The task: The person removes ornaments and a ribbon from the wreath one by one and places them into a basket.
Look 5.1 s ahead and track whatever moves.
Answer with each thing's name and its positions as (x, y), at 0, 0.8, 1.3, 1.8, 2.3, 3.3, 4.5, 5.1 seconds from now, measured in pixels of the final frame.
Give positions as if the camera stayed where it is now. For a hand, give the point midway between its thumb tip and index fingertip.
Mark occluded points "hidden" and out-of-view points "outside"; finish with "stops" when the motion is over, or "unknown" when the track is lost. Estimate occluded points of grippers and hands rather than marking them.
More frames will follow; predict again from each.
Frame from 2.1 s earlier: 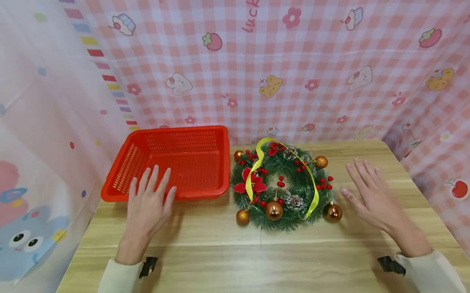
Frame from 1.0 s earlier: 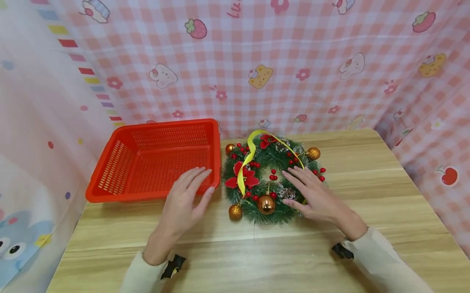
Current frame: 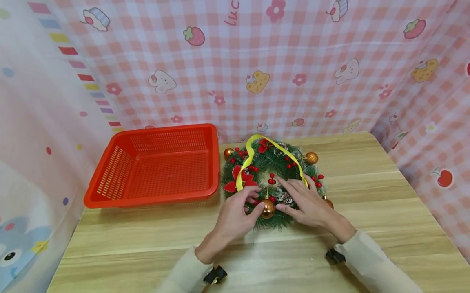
large shiny copper ball ornament: (267, 209) (267, 207) (261, 195) (260, 187) (260, 182) (261, 176) (198, 167) (176, 168)
left hand: (261, 195) (272, 196) (267, 186) (264, 179) (264, 175) (267, 169) (207, 160) (185, 161)

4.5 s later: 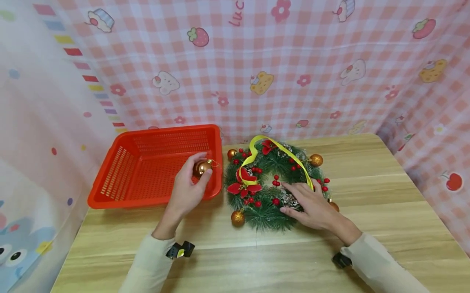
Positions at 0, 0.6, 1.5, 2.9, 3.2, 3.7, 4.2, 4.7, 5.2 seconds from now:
large shiny copper ball ornament: (202, 169) (179, 170) (204, 184) stops
left hand: (211, 161) (189, 162) (193, 161) (234, 191) (242, 203) (241, 206) (240, 208) (238, 206) (243, 201)

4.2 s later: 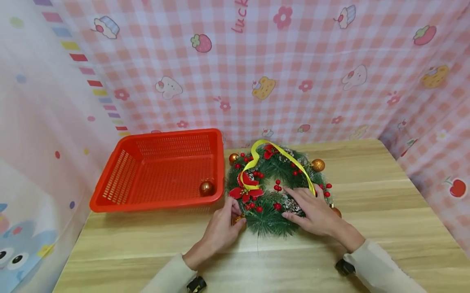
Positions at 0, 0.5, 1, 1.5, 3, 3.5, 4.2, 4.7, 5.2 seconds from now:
small glittery gold ball ornament: (238, 221) (237, 218) (242, 220) (244, 220) (243, 216) (233, 202) (203, 178) (197, 176) (197, 177)
left hand: (241, 212) (239, 210) (244, 205) (247, 202) (246, 199) (235, 186) (205, 164) (198, 163) (199, 163)

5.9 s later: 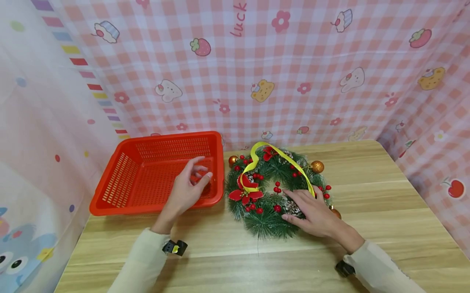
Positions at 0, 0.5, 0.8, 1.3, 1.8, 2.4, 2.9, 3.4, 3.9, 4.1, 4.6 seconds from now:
green Christmas wreath: (275, 191) (275, 191) (276, 191) (281, 190) (282, 191) (283, 191) (282, 191) (287, 194) stops
small shiny gold ball ornament: (233, 161) (233, 161) (233, 161) (236, 166) (236, 166) (236, 166) (234, 172) (236, 184) stops
left hand: (210, 164) (225, 174) stops

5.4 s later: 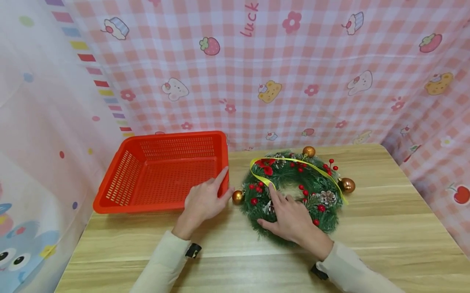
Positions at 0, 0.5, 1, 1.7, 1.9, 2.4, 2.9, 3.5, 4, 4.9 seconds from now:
small shiny gold ball ornament: (238, 197) (242, 212) (248, 219) (248, 219) (248, 219) (246, 216) (245, 214) (244, 212) (245, 209) (243, 203)
left hand: (230, 175) (230, 175) (230, 176) (250, 197) (253, 202) (251, 207) (250, 204) (252, 203) (253, 199) (250, 194)
right hand: (261, 199) (268, 207) (273, 209) stops

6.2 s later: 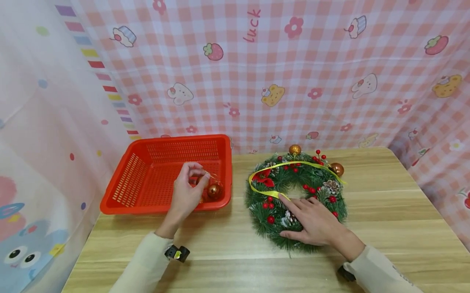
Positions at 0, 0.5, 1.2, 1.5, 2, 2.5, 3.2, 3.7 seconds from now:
small shiny gold ball ornament: (195, 182) (193, 181) (204, 183) stops
left hand: (207, 171) (205, 171) (212, 168) (224, 169) (234, 174) stops
right hand: (277, 211) (277, 211) (277, 211) (277, 211) (277, 212) (281, 215) (259, 198) (260, 195)

